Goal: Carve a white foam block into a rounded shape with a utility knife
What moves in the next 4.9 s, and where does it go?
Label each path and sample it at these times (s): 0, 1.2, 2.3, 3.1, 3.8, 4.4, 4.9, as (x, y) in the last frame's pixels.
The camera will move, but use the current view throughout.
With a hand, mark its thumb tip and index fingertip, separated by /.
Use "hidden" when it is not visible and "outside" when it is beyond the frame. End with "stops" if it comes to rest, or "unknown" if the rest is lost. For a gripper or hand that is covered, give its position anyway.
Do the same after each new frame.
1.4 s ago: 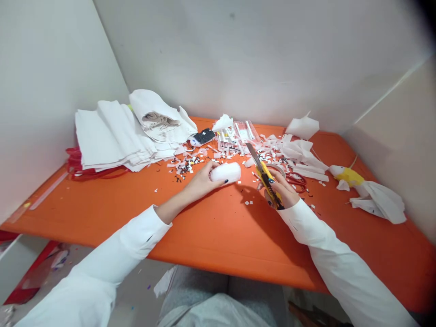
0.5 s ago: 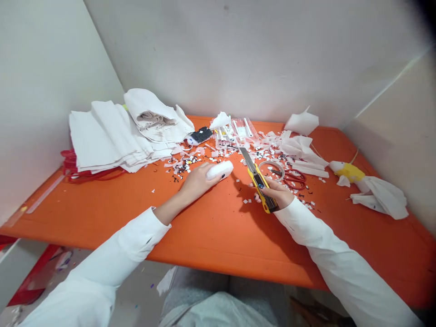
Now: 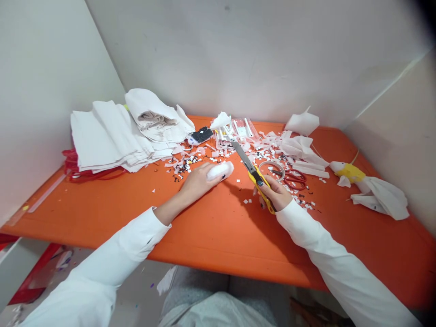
yellow utility knife: (259, 179) (242, 185) (249, 182) (252, 187) (249, 188) stops
right hand: (258, 182)/(254, 181) (249, 193)/(238, 177) (256, 190)/(247, 175) (254, 192)/(251, 170) (250, 193)/(246, 174) (247, 195)/(245, 175) (247, 195)/(244, 176)

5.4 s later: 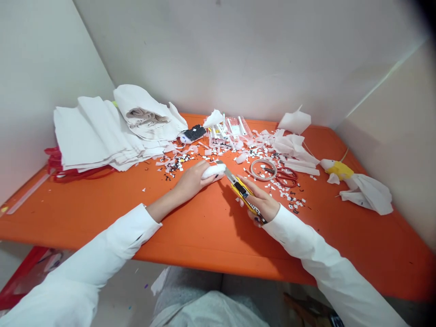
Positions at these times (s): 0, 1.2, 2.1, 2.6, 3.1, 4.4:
white foam block: (214, 172) (213, 173) (228, 195) (224, 186) (228, 185) (203, 160)
yellow utility knife: (242, 191) (242, 188) (252, 177) (295, 156) (254, 168) (232, 189)
left hand: (216, 175)/(211, 174) (216, 175)/(212, 173) (226, 200)/(227, 191) (221, 176)/(221, 181) (222, 175)/(221, 172) (203, 164)/(203, 155)
right hand: (241, 195)/(238, 176) (244, 195)/(241, 173) (243, 191)/(247, 163) (276, 164)/(302, 143) (243, 186)/(257, 155) (239, 196)/(231, 177)

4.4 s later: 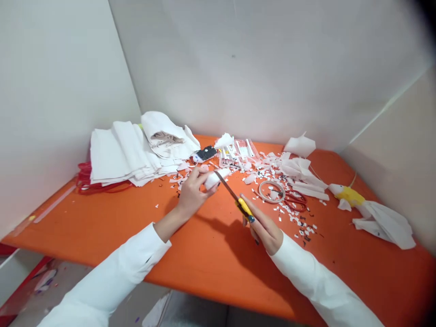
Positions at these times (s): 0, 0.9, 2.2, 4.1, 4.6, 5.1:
white foam block: (216, 178) (218, 177) (234, 194) (223, 191) stops
yellow utility knife: (243, 207) (258, 198) (312, 176) (249, 204) (250, 205) (246, 202)
left hand: (215, 182)/(216, 173) (216, 184)/(217, 172) (229, 203)/(228, 193) (225, 191)/(221, 189) (229, 194)/(224, 192) (230, 195)/(223, 193)
right hand: (250, 215)/(242, 195) (259, 203)/(254, 188) (301, 185)/(309, 174) (255, 212)/(249, 197) (254, 212)/(246, 196) (251, 210)/(244, 196)

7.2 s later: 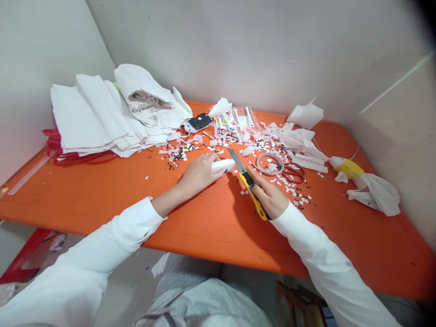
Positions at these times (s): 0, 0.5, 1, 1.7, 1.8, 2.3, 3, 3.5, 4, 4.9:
white foam block: (223, 166) (224, 166) (222, 166) (223, 166) (222, 165) (231, 186) (233, 192) (231, 182) (222, 166) (222, 165)
yellow utility knife: (249, 183) (248, 184) (248, 185) (247, 186) (248, 186) (253, 169) (253, 174) (257, 169) (250, 177) (249, 181)
left hand: (223, 172)/(220, 167) (225, 170)/(220, 168) (226, 171)/(220, 168) (226, 171)/(219, 169) (226, 171)/(218, 168) (234, 191)/(228, 182) (234, 199)/(230, 190) (233, 189)/(227, 182) (222, 171)/(218, 168) (221, 170)/(217, 167)
right hand: (249, 186)/(247, 168) (249, 195)/(247, 170) (249, 196)/(245, 173) (247, 197)/(242, 173) (248, 196)/(244, 172) (245, 184)/(249, 167) (246, 190)/(247, 181) (253, 180)/(251, 172) (251, 183)/(250, 165) (248, 188)/(245, 169)

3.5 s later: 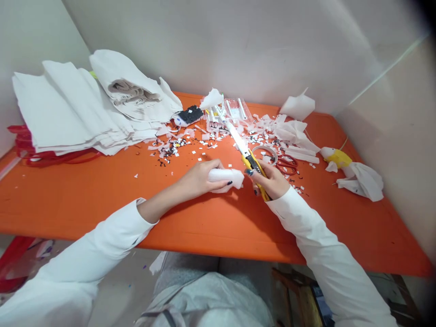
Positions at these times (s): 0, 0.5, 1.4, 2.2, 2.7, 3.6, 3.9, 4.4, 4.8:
white foam block: (225, 178) (216, 161) (216, 161) (217, 164) (215, 163) (214, 163) (214, 163) (211, 160) (211, 158)
yellow utility knife: (251, 163) (245, 172) (243, 176) (236, 178) (239, 183) (242, 183) (241, 183) (238, 172) (236, 175)
left hand: (228, 184)/(221, 177) (215, 167)/(212, 164) (214, 166)/(210, 163) (218, 170)/(212, 164) (218, 170)/(210, 163) (218, 170)/(207, 164) (217, 170)/(208, 164) (213, 164)/(205, 161) (214, 163)/(205, 161)
right hand: (248, 174)/(245, 167) (245, 178)/(244, 160) (243, 183)/(239, 164) (242, 187)/(234, 168) (241, 187)/(234, 169) (243, 189)/(235, 171) (243, 188)/(236, 170) (248, 184)/(237, 165) (247, 186)/(235, 166)

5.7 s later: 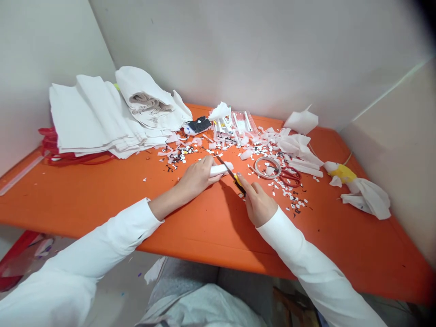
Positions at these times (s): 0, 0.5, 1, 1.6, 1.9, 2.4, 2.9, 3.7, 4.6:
white foam block: (220, 169) (231, 190) (234, 193) (232, 180) (228, 171) (225, 170) (221, 172) (216, 172) (215, 173)
yellow utility knife: (238, 183) (254, 173) (264, 171) (277, 169) (270, 171) (254, 174) (246, 181) stops
left hand: (222, 174)/(214, 171) (232, 199)/(227, 188) (231, 204)/(238, 185) (225, 189)/(233, 161) (221, 183)/(225, 161) (219, 171)/(224, 154) (219, 165)/(220, 166) (216, 158)/(216, 168) (219, 160)/(220, 167)
right hand: (251, 196)/(240, 176) (246, 188)/(249, 168) unknown

